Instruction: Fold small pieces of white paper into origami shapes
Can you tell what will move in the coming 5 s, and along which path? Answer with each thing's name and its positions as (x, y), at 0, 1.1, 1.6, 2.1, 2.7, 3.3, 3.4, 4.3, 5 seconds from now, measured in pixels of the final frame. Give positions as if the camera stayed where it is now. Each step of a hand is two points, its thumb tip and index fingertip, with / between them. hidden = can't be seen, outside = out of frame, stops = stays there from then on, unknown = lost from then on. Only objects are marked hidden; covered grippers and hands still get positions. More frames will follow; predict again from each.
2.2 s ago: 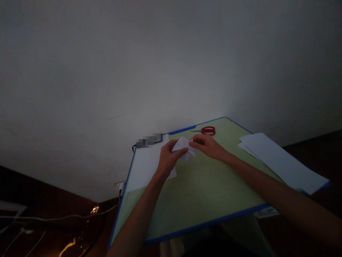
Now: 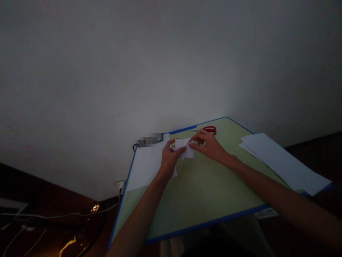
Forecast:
folded white origami paper: (184, 148) (186, 152) (189, 155) stops
left hand: (187, 148)/(179, 140) (186, 146)/(186, 143) (191, 151)/(187, 145) (191, 149)/(188, 145) (194, 152)/(189, 147) (193, 151)/(190, 146) (193, 152)/(189, 146) (192, 152)/(184, 145) (193, 153)/(185, 146)

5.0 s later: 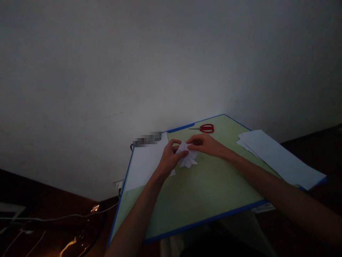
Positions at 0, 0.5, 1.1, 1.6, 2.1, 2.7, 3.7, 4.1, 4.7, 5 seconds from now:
folded white origami paper: (186, 154) (187, 154) (187, 155) (186, 152) (188, 154) (189, 156) (185, 144) (181, 145) stops
left hand: (191, 152)/(182, 145) (192, 153)/(182, 145) (190, 153)/(183, 143) (187, 148)/(183, 144) (190, 149)/(187, 150) (190, 149)/(187, 151) (187, 146)/(184, 145) (183, 145)/(178, 139) (182, 144)/(179, 141) (184, 146)/(181, 144)
right hand: (188, 148)/(186, 147) (189, 147)/(188, 151) (187, 146)/(189, 152) (187, 142)/(188, 146) (186, 142)/(189, 146) (186, 143)/(191, 149) (189, 140)/(190, 139) (188, 147)/(191, 147) (185, 144)/(188, 147) (188, 144)/(184, 138)

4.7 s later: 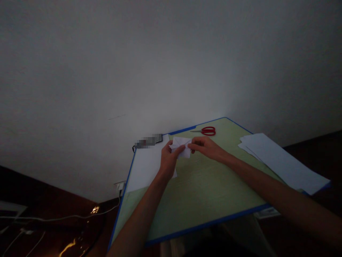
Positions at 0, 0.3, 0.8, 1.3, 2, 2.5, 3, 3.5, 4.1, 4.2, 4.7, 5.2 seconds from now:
folded white origami paper: (182, 146) (183, 148) (183, 149) (184, 151) (186, 152) (188, 152) (188, 152) (187, 151) (188, 152) (188, 152) (188, 152) (189, 156)
left hand: (185, 146)/(181, 143) (186, 148)/(183, 146) (186, 148)/(185, 146) (186, 148)/(183, 146) (189, 149)/(187, 147) (191, 149)/(189, 149) (191, 149)/(189, 149) (191, 149)/(188, 148) (191, 151)/(188, 147) (190, 151)/(188, 148) (190, 149)/(188, 149) (191, 152)/(188, 150)
right hand: (188, 146)/(191, 150) (191, 146)/(186, 140) (191, 146)/(187, 145) (190, 147)/(188, 147) (190, 146)/(190, 146) (189, 145)/(191, 144) (189, 144)/(191, 144) (189, 143)/(190, 143) (190, 143)/(190, 142) (190, 143)/(190, 142) (190, 144)/(189, 143) (189, 145)/(187, 144)

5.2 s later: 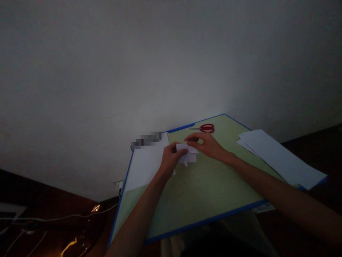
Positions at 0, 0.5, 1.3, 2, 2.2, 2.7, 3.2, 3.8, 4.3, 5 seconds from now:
folded white origami paper: (187, 153) (187, 154) (187, 154) (188, 154) (187, 150) (188, 146) (187, 142) stops
left hand: (189, 150)/(186, 148) (190, 147)/(188, 147) (189, 149)/(188, 149) (191, 148)/(188, 149) (188, 145)/(186, 147) (190, 148)/(179, 131) (187, 145)/(182, 135) (186, 145)/(183, 141) (186, 145)/(185, 146) (188, 146)/(184, 147)
right hand: (187, 143)/(185, 142) (187, 144)/(185, 142) (189, 145)/(188, 148) (188, 142)/(190, 147) (186, 145)/(186, 144) (188, 140)/(191, 134) (187, 149)/(183, 136) (187, 144)/(187, 142) (187, 143)/(187, 143) (188, 140)/(189, 140)

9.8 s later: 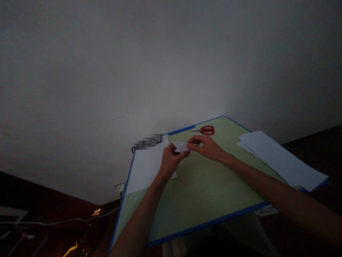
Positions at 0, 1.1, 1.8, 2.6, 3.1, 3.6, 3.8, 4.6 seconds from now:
left hand: (190, 152)/(184, 147) (182, 144)/(178, 137) (182, 148)/(179, 141) (186, 147)/(182, 141) (185, 146)/(183, 146) stops
right hand: (186, 146)/(187, 147) (189, 142)/(186, 140) (187, 145)/(183, 138) (186, 144)/(186, 144) (186, 143)/(186, 142) (188, 142)/(188, 142) stops

